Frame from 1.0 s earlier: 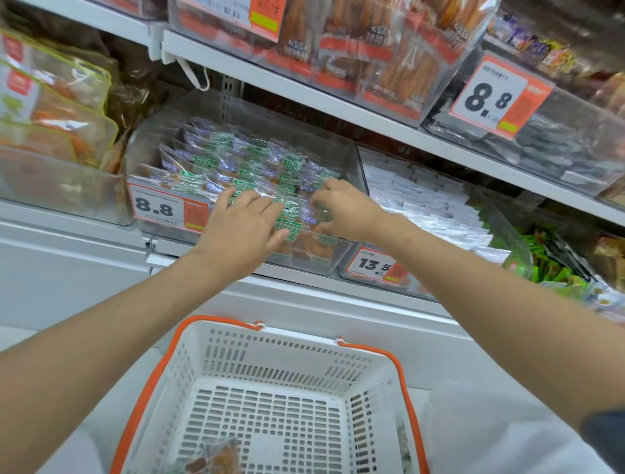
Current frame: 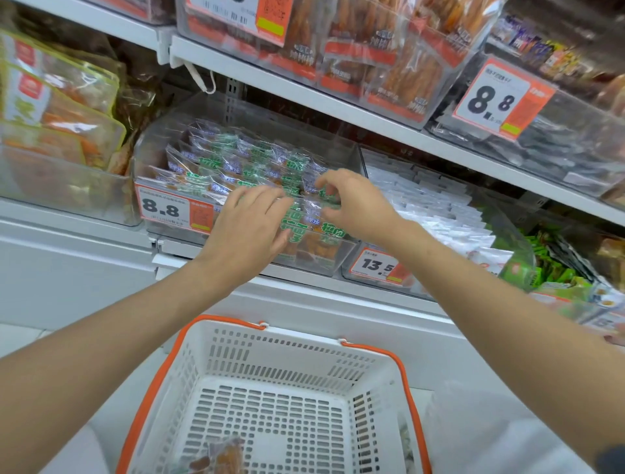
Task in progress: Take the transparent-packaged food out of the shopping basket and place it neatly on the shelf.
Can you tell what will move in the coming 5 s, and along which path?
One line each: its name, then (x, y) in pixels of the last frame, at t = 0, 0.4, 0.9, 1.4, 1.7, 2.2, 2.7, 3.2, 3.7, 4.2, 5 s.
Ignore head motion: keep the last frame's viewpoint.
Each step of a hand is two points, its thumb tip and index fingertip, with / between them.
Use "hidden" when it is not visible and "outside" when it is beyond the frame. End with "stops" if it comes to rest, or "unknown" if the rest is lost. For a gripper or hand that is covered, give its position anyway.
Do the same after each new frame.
clear snack packet with green label: (228, 456) (228, 456) (226, 466) (264, 380) (301, 320) (324, 242) (323, 221) (320, 237) (322, 243) stops
clear snack packet with green label: (194, 465) (194, 465) (194, 465) (194, 465) (194, 465) (194, 465) (194, 465) (194, 465) (194, 465) (194, 465) outside
left hand: (287, 228)/(287, 207) (259, 318)/(248, 323) (200, 403)/(186, 410) (253, 392)/(251, 352) (293, 334)/(283, 334) (309, 239)/(311, 243) (280, 223)/(277, 209) (284, 227)/(281, 210) (275, 224)/(279, 210) (225, 342)/(223, 342) (197, 371)/(195, 373)
right hand: (325, 208)/(318, 187) (280, 345)/(276, 339) outside/(218, 453) (270, 367)/(267, 387) (306, 298)/(307, 321) (332, 249)/(328, 236) (334, 218)/(357, 216) (323, 233)/(335, 234) (324, 221)/(328, 214) (264, 380)/(259, 377) outside/(207, 467)

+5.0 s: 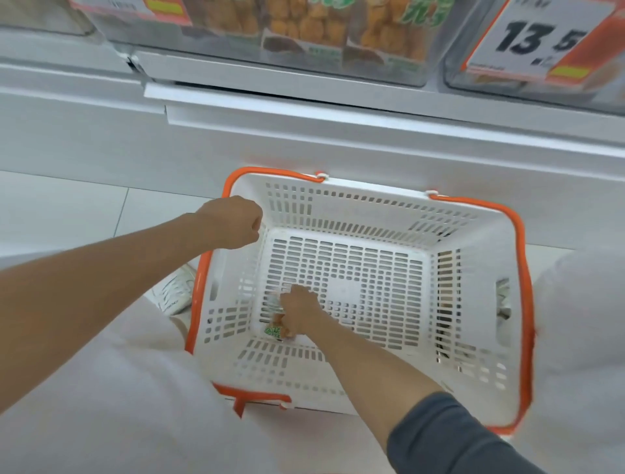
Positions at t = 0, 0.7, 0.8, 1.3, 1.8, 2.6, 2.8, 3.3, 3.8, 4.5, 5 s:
clear snack packet with green label: (279, 324) (350, 180) (351, 159) (340, 120) (360, 77) outside outside outside outside outside outside
left hand: (252, 228)/(252, 230) (354, 118)/(352, 141) (355, 96)/(354, 118) (361, 28)/(353, 60) (359, 92)/(373, 51) outside outside outside outside outside outside
right hand: (290, 316)/(288, 299) (358, 151)/(353, 157) (368, 117)/(357, 147) (367, 109)/(355, 123) (370, 110)/(384, 55) outside outside outside outside outside outside

